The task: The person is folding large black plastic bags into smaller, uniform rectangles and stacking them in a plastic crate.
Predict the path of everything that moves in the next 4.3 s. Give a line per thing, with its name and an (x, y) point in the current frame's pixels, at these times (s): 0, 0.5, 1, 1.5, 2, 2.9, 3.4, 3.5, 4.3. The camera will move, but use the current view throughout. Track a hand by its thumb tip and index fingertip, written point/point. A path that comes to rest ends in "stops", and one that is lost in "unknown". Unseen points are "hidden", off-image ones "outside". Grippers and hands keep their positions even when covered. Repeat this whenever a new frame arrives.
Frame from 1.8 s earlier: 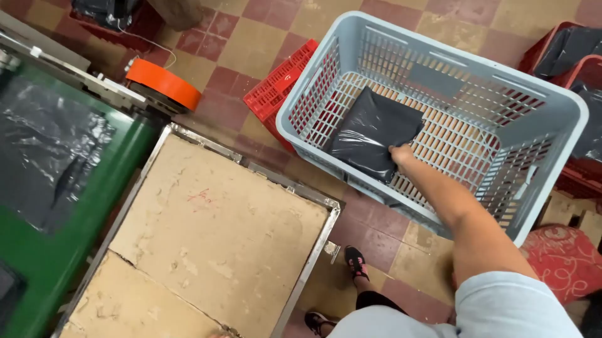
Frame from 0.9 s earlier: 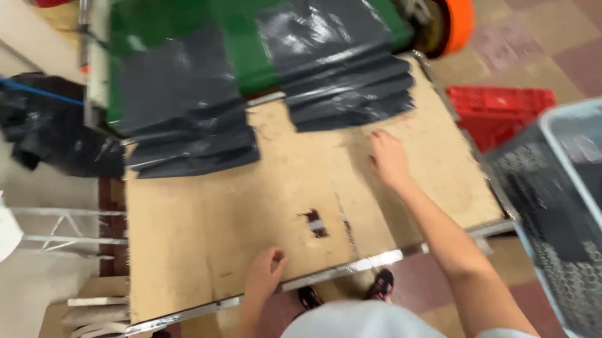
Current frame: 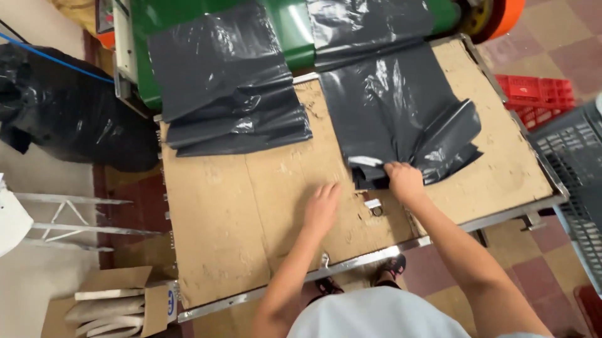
black plastic bag: (390, 89) (400, 140) (402, 147) (412, 166) (408, 173) (391, 93) (399, 130) (407, 138) (403, 148)
left hand: (335, 200)/(340, 186) (369, 221)/(380, 205) (397, 229)/(388, 217) (468, 265)/(462, 247) (379, 226)/(380, 232) (333, 159)/(326, 164) (348, 207)/(346, 209) (347, 222)/(345, 218) (384, 195)/(380, 166)
right hand: (395, 175)/(390, 173) (418, 228)/(420, 227) (419, 235)/(422, 230) (391, 257)/(397, 256) (433, 132)/(443, 130) (449, 135)/(452, 127) (465, 178)/(462, 178) (476, 191)/(469, 183) (456, 153)/(457, 147)

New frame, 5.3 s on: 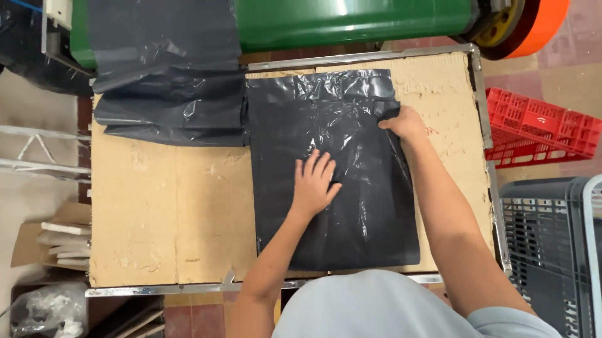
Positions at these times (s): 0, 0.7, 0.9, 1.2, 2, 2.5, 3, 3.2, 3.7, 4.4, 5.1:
black plastic bag: (331, 171) (356, 197) (347, 207) (358, 206) (358, 206) (390, 206) (386, 202) (386, 203) (391, 207) (385, 205) (385, 205)
black plastic bag: (167, 70) (167, 70) (167, 70) (167, 70) (167, 70) (167, 70) (167, 70) (167, 70) (167, 70) (135, 76) (106, 102)
left hand: (341, 183)/(334, 161) (265, 148)/(310, 150) (260, 157)/(283, 169) (295, 171)/(281, 154) (319, 277)/(310, 275) (351, 197)/(347, 183) (408, 250)/(403, 204) (399, 260)/(405, 211) (347, 215)/(345, 192) (187, 212)/(192, 210) (239, 177)/(243, 176)
right hand: (377, 127)/(392, 115) (421, 206)/(424, 183) (420, 210)/(413, 214) (410, 183)/(401, 180) (333, 279)/(324, 248) (409, 241)/(401, 241) (440, 227)/(449, 209) (440, 220)/(442, 216) (348, 166)/(348, 157) (220, 106)/(219, 105) (139, 127)/(144, 128)

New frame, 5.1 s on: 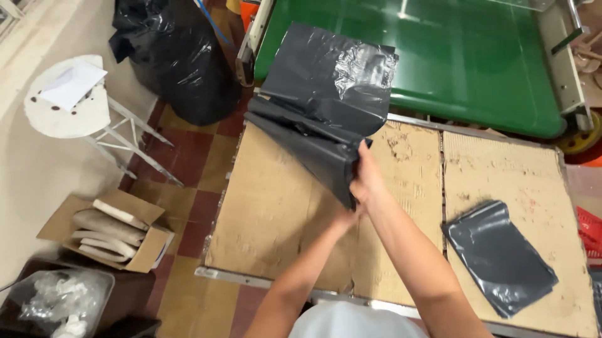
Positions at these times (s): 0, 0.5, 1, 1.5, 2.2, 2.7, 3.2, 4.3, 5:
black plastic bag: (325, 108) (338, 231) outside (351, 230) (333, 161) (345, 196) (348, 249) (378, 258) (541, 336)
left hand: (365, 202)/(362, 203) (237, 257)/(263, 247) outside (255, 177)/(245, 192) (300, 174)/(293, 161) (267, 177)/(283, 197) (259, 219)/(238, 205) (333, 216)/(324, 220) (398, 268)/(385, 256)
right hand: (358, 132)/(339, 136) (395, 249)/(375, 252) outside (413, 192)/(411, 192) (367, 147)/(374, 118) (379, 221)/(382, 221) (376, 269)/(371, 263) (363, 289)/(355, 287) (433, 317)/(446, 314)

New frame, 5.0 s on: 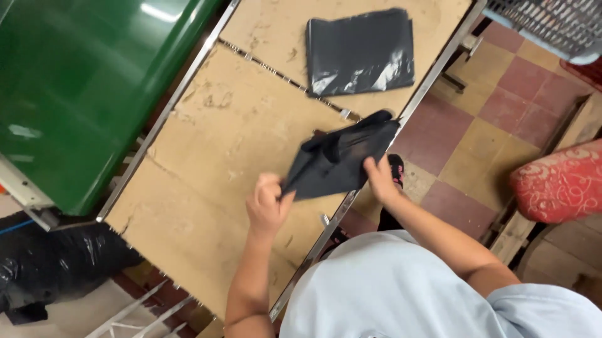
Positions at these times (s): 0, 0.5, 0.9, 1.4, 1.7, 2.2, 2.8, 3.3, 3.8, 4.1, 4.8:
black plastic bag: (340, 158) (354, 49) (358, 45) outside outside hidden hidden hidden hidden hidden hidden
black plastic bag: hidden hidden hidden hidden hidden (20, 53) (81, 109) (218, 218) (198, 232) (199, 189) (194, 199)
black plastic bag: hidden hidden hidden hidden hidden outside outside (304, 27) stops
left hand: (295, 188)/(279, 194) (313, 54)/(303, 66) (324, 37)/(310, 38) (289, 29)/(281, 20) (205, 116)/(212, 117) (131, 151)/(154, 142) (153, 181)/(160, 179) (273, 335)/(258, 325) (140, 283)/(141, 272) (203, 270)/(206, 284) (222, 283)/(220, 284)
right hand: (368, 156)/(374, 140) (386, 38)/(402, 4) (376, 37)/outside outside outside (247, 3)/(244, 13) (274, 13)/(276, 15) (421, 148)/(417, 137) (307, 162)/(287, 155) (242, 131)/(246, 122) (290, 154)/(293, 144)

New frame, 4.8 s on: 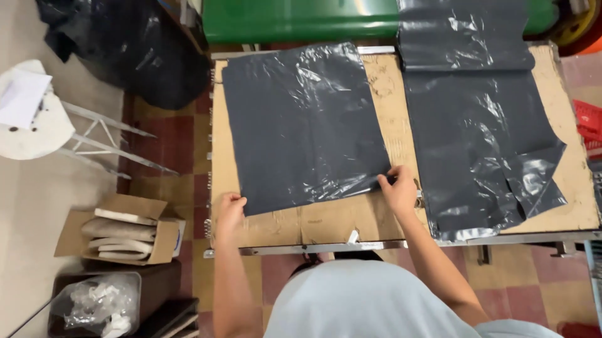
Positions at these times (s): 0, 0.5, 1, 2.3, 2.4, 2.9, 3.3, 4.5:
black plastic bag: (306, 130) (303, 124) (302, 127) (313, 136) (317, 151) (312, 170) (317, 180) (330, 189)
black plastic bag: (480, 117) (480, 117) (480, 117) (480, 117) (480, 117) (480, 117) (480, 117) (467, 115)
left hand: (245, 197)/(239, 195) (251, 196)/(248, 197) (254, 196)/(250, 206) (228, 107)/(272, 109) (214, 118)/(255, 120) (278, 216)/(266, 200) (300, 244)/(293, 239) (524, 172)/(506, 152)
right hand: (381, 176)/(391, 173) (372, 186)/(381, 185) (385, 175)/(389, 174) (347, 94)/(348, 91) (359, 130)/(360, 127) (370, 195)/(357, 176) (310, 236)/(299, 216) (547, 130)/(537, 125)

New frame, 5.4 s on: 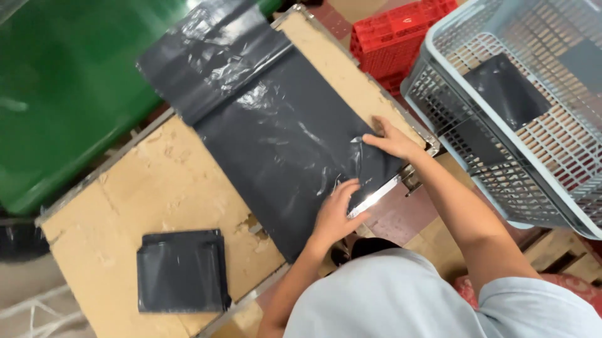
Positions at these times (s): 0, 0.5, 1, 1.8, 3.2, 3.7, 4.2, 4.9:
black plastic bag: (277, 127) (265, 113) (329, 175) (290, 150) (305, 157) (311, 157) (337, 157) (357, 162)
left hand: (368, 214)/(359, 187) (296, 235)/(282, 222) outside/(309, 324) (201, 149)/(192, 153) (256, 203)/(233, 200) (318, 235)/(304, 239) (267, 145)/(282, 160) (279, 223)/(264, 225)
right hand: (359, 138)/(372, 118) (333, 133)/(331, 117) (451, 188)/(443, 175) (275, 78)/(290, 59) (370, 137)/(351, 138) (315, 217)/(301, 201) (357, 171)/(353, 176) (336, 181)/(349, 169)

